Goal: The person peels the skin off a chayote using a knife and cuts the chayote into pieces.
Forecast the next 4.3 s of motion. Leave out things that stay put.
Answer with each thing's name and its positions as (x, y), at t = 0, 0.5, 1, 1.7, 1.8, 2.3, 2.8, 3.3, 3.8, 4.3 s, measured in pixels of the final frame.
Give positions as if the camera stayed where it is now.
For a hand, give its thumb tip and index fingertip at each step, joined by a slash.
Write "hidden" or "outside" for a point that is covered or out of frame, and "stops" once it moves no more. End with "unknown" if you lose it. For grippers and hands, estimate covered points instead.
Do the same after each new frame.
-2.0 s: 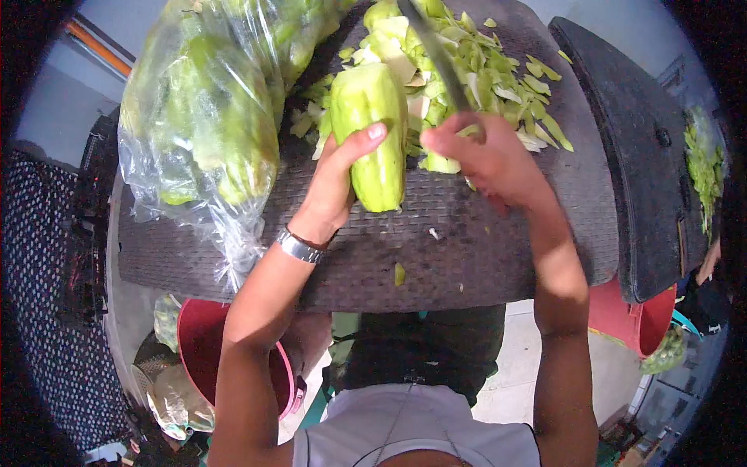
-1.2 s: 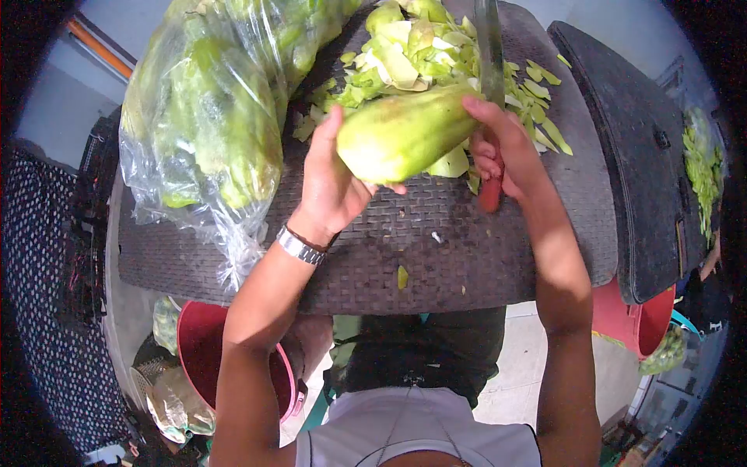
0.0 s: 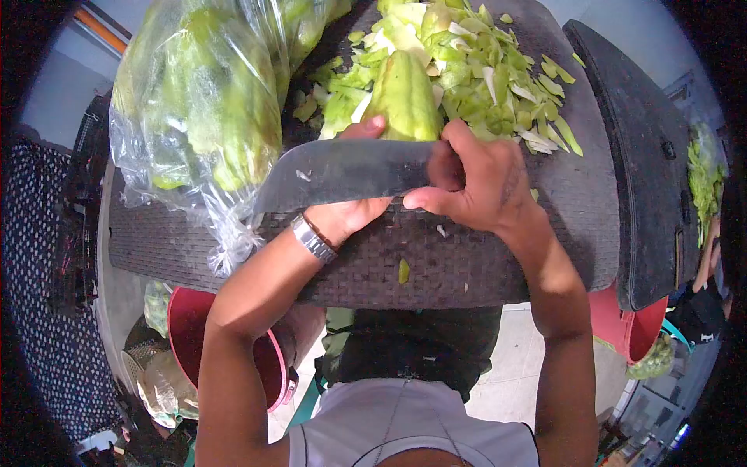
light green chayote: (403, 117) (410, 129) (409, 110) (418, 112) (412, 123) (413, 127) (416, 122) (399, 130) (396, 113) (402, 114)
large knife with a red handle: (376, 168) (423, 87) (384, 156) (391, 140) (406, 113) (468, 90) (498, 55) (426, 87) (368, 157) (367, 144)
left hand: (363, 113)/(413, 119) (366, 111)/(415, 108) (361, 111)/(399, 114) (348, 115)/(409, 112) (363, 116)/(415, 123) (367, 107)/(422, 113) (365, 109)/(423, 109) (366, 108)/(415, 105) (355, 112)/(401, 109) (350, 125)/(390, 119)
right hand: (403, 202)/(453, 160) (450, 134)/(484, 135) (413, 181)/(462, 154) (421, 174)/(469, 150) (439, 154)/(480, 135) (474, 120)/(509, 118) (506, 82)/(523, 117) (444, 128)/(475, 137) (400, 187)/(450, 161) (406, 183)/(453, 159)

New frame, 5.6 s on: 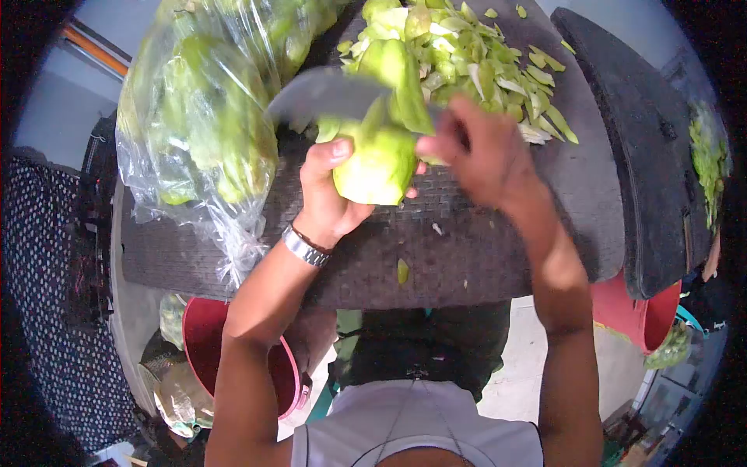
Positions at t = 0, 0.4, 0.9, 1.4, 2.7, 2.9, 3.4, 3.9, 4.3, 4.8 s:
light green chayote: (379, 128) (371, 127) (370, 119) (404, 159) (362, 122) (359, 127) (371, 118) (376, 138) (385, 140) (351, 125)
large knife with a red handle: (373, 103) (426, 80) (434, 69) (526, 61) (439, 67) (370, 121) (360, 161) (370, 119) (415, 93) (474, 73)
left hand: (330, 133)/(392, 114) (313, 131)/(393, 110) (315, 99)/(376, 94) (367, 150)/(421, 135) (309, 100)/(369, 91) (315, 101)/(364, 96) (317, 106)/(379, 100) (319, 120)/(387, 107) (341, 107)/(407, 109) (295, 97)/(361, 85)
right hand: (413, 144)/(454, 139) (444, 103)/(474, 123) (468, 84)/(462, 146) (492, 68)/(506, 101) (450, 100)/(486, 113) (405, 158)/(446, 148) (392, 187)/(434, 157) (406, 156)/(446, 138) (444, 121)/(477, 136) (475, 97)/(487, 118)

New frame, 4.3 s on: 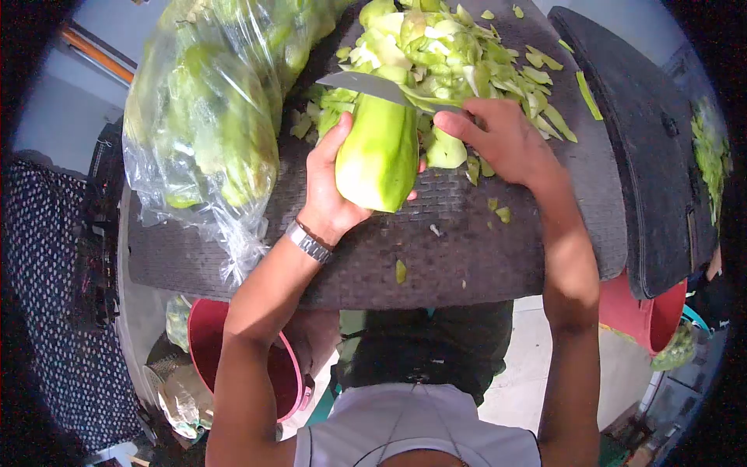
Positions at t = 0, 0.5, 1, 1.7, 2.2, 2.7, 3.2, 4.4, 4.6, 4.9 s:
light green chayote: (379, 142) (347, 129) (355, 133) (361, 133) (350, 128) (350, 129) (364, 125) (365, 135) (360, 133) (357, 130)
large knife with a red handle: (409, 96) (467, 74) (349, 177) (372, 157) (345, 177) (371, 148) (353, 177) (454, 93) (469, 82) (347, 171)
left hand: (336, 112)/(401, 112) (292, 103)/(356, 90) (317, 107)/(366, 100) (325, 107)/(367, 103) (309, 106)/(364, 104) (304, 107)/(361, 96) (317, 111)/(376, 107) (302, 108)/(372, 96) (308, 104)/(367, 96) (313, 112)/(361, 105)
right hand: (437, 122)/(472, 137) (468, 98)/(483, 119) (371, 212)/(414, 167) (403, 183)/(442, 151) (380, 200)/(419, 171) (409, 178)/(444, 151) (395, 196)/(435, 158) (494, 76)/(505, 116) (481, 70)/(464, 128) (385, 193)/(422, 166)

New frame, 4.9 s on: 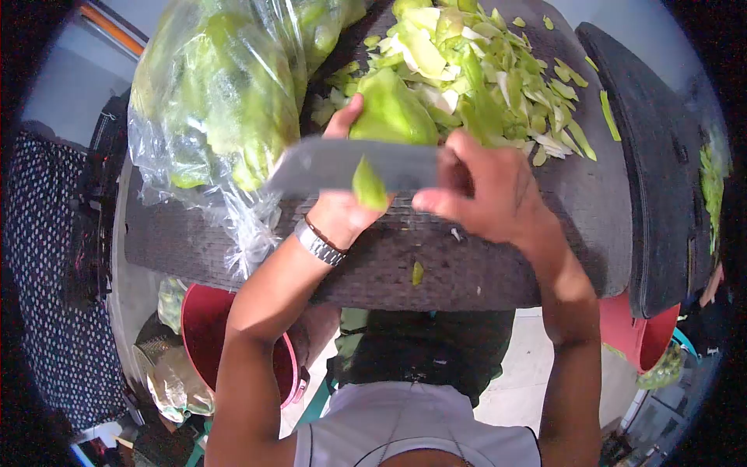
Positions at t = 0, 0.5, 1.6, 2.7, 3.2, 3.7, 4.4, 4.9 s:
light green chayote: (391, 124) (409, 131) (411, 138) (399, 135) (386, 120) (391, 124) stops
large knife with a red handle: (379, 167) (385, 179) (405, 161) (509, 95) (381, 159) (373, 180) (388, 137) (393, 147)
left hand: (347, 99)/(396, 98) (380, 96)/(431, 103) (379, 98)/(423, 104) (374, 103)/(417, 110) (340, 93)/(389, 92) (347, 90)/(406, 95) (352, 98)/(396, 93) (363, 97)/(400, 100)
right hand: (419, 195)/(457, 170) (413, 213)/(462, 173) (434, 184)/(479, 164) (530, 75)/(495, 130) (420, 193)/(461, 165) (408, 209)/(449, 177) (417, 178)/(460, 159) (429, 180)/(466, 158)

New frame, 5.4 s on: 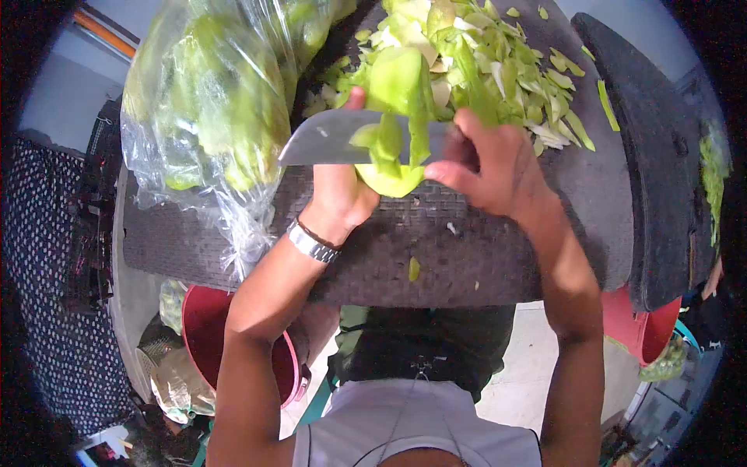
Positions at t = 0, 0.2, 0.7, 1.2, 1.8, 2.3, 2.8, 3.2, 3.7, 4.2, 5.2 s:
large knife with a red handle: (391, 139) (424, 95) (551, 167) (364, 177) (374, 150) (387, 115) (376, 164) (383, 137) (414, 113) (490, 66) (364, 159)
left hand: (336, 96)/(385, 87) (344, 96)/(396, 89) (325, 85)/(398, 80) (345, 91)/(408, 90) (346, 98)/(387, 96) (338, 101)/(396, 95) (364, 101)/(433, 106) (323, 117)/(384, 103) (331, 110)/(399, 103) (335, 92)/(408, 93) (358, 94)/(414, 100)
right hand: (425, 173)/(463, 149) (449, 133)/(482, 130) (517, 97)/(517, 111) (393, 212)/(439, 171) (415, 182)/(461, 158) (432, 161)/(472, 143) (419, 195)/(464, 161) (424, 177)/(468, 151) (457, 142)/(489, 126) (504, 94)/(533, 115) (400, 202)/(452, 164)

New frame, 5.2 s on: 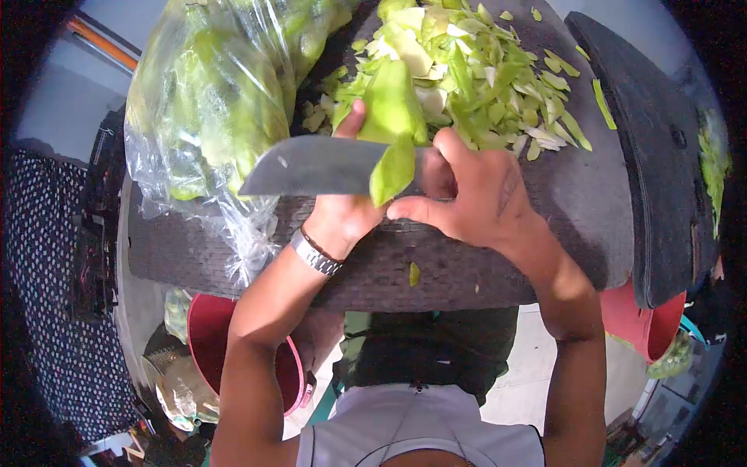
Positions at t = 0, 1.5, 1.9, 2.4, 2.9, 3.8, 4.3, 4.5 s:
light green chayote: (391, 124) (391, 127) (398, 138) (396, 140) (384, 122) (374, 122) (379, 123) (375, 136)
large knife with a red handle: (362, 168) (381, 134) (424, 108) (431, 90) (502, 78) (371, 176) (373, 183) (432, 77)
left hand: (355, 105)/(409, 108) (333, 126)/(399, 115) (339, 121)/(420, 124) (338, 116)/(416, 113) (339, 100)/(388, 96) (327, 106)/(389, 99) (316, 116)/(394, 104) (300, 120)/(395, 99)
right hand: (398, 209)/(447, 170) (416, 176)/(458, 137) (448, 147)/(482, 123) (459, 124)/(488, 118) (516, 71)/(495, 129) (406, 209)/(453, 161) (409, 201)/(454, 148) (454, 122)/(483, 119)

